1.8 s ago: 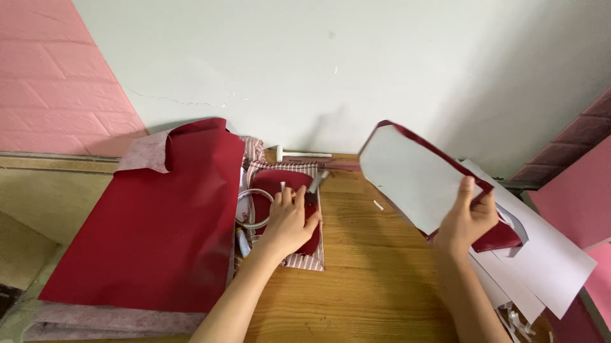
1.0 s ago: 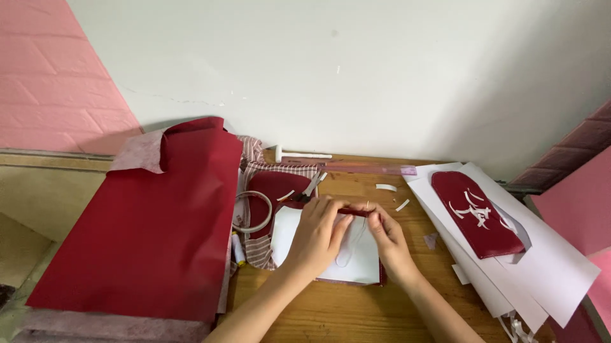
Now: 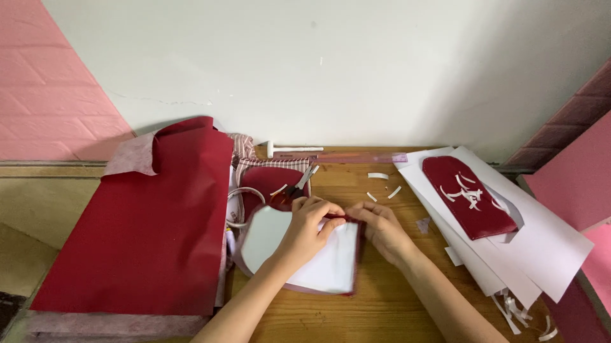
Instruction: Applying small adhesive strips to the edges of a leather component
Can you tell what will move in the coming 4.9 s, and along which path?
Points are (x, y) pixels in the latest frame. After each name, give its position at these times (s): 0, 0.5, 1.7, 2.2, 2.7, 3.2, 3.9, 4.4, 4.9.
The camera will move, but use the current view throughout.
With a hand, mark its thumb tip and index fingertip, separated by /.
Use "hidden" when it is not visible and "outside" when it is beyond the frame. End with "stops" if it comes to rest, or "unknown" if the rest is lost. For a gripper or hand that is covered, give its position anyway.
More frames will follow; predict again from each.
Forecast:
red leather panel with white backing: (302, 251) (298, 254) (305, 259) (305, 264) (306, 268) (309, 267) (310, 267) (308, 263) (302, 261)
sewing needle with thread: (347, 212) (396, 185) (347, 212) (347, 217) (347, 218) (346, 213) (346, 214) (343, 213) (336, 220)
left hand: (344, 220)/(343, 215) (335, 217)/(337, 217) (337, 218)/(340, 218) (338, 222)/(343, 224) (341, 224)/(343, 225) (339, 221)/(342, 221) (339, 221)/(342, 220) (340, 221)/(340, 219) (335, 215)/(330, 215)
right hand: (347, 209)/(346, 210) (412, 183)/(404, 181) (348, 215)/(344, 215) (349, 219)/(346, 220) (348, 221)/(347, 222) (348, 217)/(345, 217) (350, 218)/(345, 218) (348, 214)/(344, 215) (336, 225)/(334, 226)

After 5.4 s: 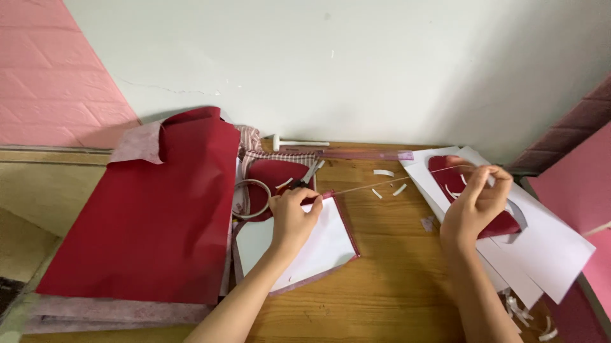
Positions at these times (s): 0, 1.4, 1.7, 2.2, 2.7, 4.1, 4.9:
red leather panel with white backing: (296, 243) (308, 246) (308, 248) (307, 250) (313, 254) (318, 255) (312, 258)
sewing needle with thread: (463, 167) (345, 208) (346, 209) (342, 207) (348, 208) (414, 173) (380, 195)
left hand: (321, 199)/(321, 202) (337, 207)/(341, 204) (343, 211)/(343, 211) (336, 208)/(336, 205) (339, 212)/(343, 211) (346, 215)/(349, 212) (342, 214)/(343, 216)
right hand: (487, 168)/(482, 169) (349, 212)/(345, 211) (351, 214)/(348, 213) (345, 211)/(344, 211) (351, 209)/(353, 214) (420, 180)/(413, 172) (383, 189)/(385, 182)

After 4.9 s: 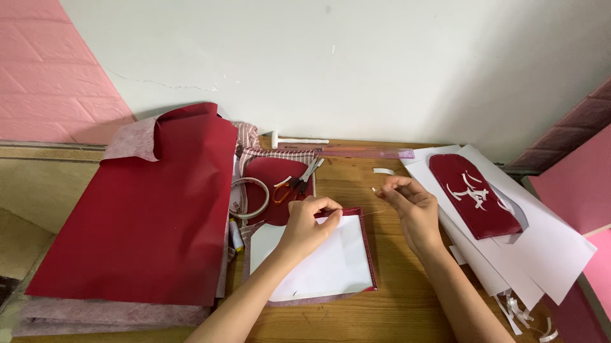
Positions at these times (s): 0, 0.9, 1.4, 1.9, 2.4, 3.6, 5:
sewing needle with thread: (381, 193) (378, 199) (382, 193) (354, 203) (355, 208) (357, 212) (450, 229)
left hand: (342, 213)/(343, 215) (337, 209)/(342, 210) (334, 204)/(340, 204) (342, 211)/(346, 211) (347, 214)/(350, 215) (352, 219)/(356, 218) (326, 200)/(331, 207)
right hand: (384, 187)/(386, 181) (377, 203)/(383, 191) (383, 193)/(387, 193) (357, 212)/(353, 206) (359, 212)/(356, 211) (359, 214)/(355, 215) (505, 221)/(503, 223)

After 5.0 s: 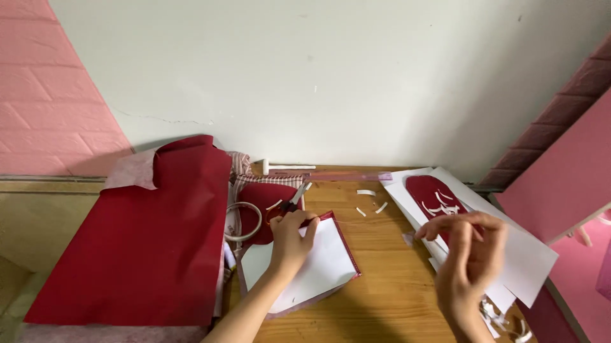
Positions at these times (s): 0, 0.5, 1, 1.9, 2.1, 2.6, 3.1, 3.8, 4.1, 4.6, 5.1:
red leather panel with white backing: (300, 266) (300, 265) (302, 266) (298, 264) (302, 265) (302, 261) (307, 268) (308, 269) (308, 269) (309, 271) (316, 278)
sewing needle with thread: (420, 233) (322, 220) (326, 219) (326, 225) (329, 221) (343, 216) (344, 216) (396, 199) (344, 220) (339, 223) (343, 227)
left hand: (315, 219)/(320, 226) (319, 219)/(321, 217) (321, 220)/(322, 214) (318, 220)/(319, 220) (322, 221)/(324, 221) (327, 220)/(324, 223) (335, 225)/(334, 231) (332, 228)/(337, 227) (328, 225)/(332, 225) (331, 229)/(334, 234) (336, 232)/(339, 234)
right hand: (462, 223)/(460, 225) (326, 226)/(327, 221) (329, 225)/(329, 222) (328, 228)/(334, 236) (333, 225)/(336, 231) (343, 216)/(336, 221) (347, 215)/(346, 216) (400, 191)/(397, 192) (346, 229)/(340, 229) (348, 228)/(340, 227) (346, 233)/(346, 235)

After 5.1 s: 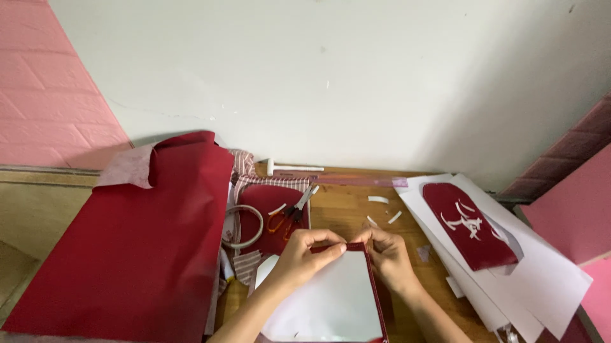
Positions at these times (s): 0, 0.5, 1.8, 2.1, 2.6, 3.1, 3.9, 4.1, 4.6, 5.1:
red leather panel with white backing: (320, 297) (322, 301) (295, 274) (303, 278) (315, 288) (312, 284) (311, 284) (314, 287) (313, 294) (323, 302)
sewing needle with thread: (352, 240) (352, 237) (458, 206) (390, 212) (341, 239) stops
left hand: (345, 248)/(347, 250) (342, 249)/(345, 250) (316, 225)/(316, 228) (324, 232)/(324, 230) (338, 244)/(336, 236) (335, 239)/(336, 236) (332, 243)/(336, 242) (339, 245)/(342, 246) (332, 239)/(332, 238) (338, 247)/(337, 249)
right hand: (355, 247)/(355, 250) (353, 241)/(352, 247) (482, 202)/(474, 206) (395, 218)/(387, 212) (344, 247)/(346, 245) (344, 246)/(345, 241) (349, 244)/(346, 240) (352, 246)/(348, 245) (342, 248)/(341, 242) (348, 243)/(350, 251)

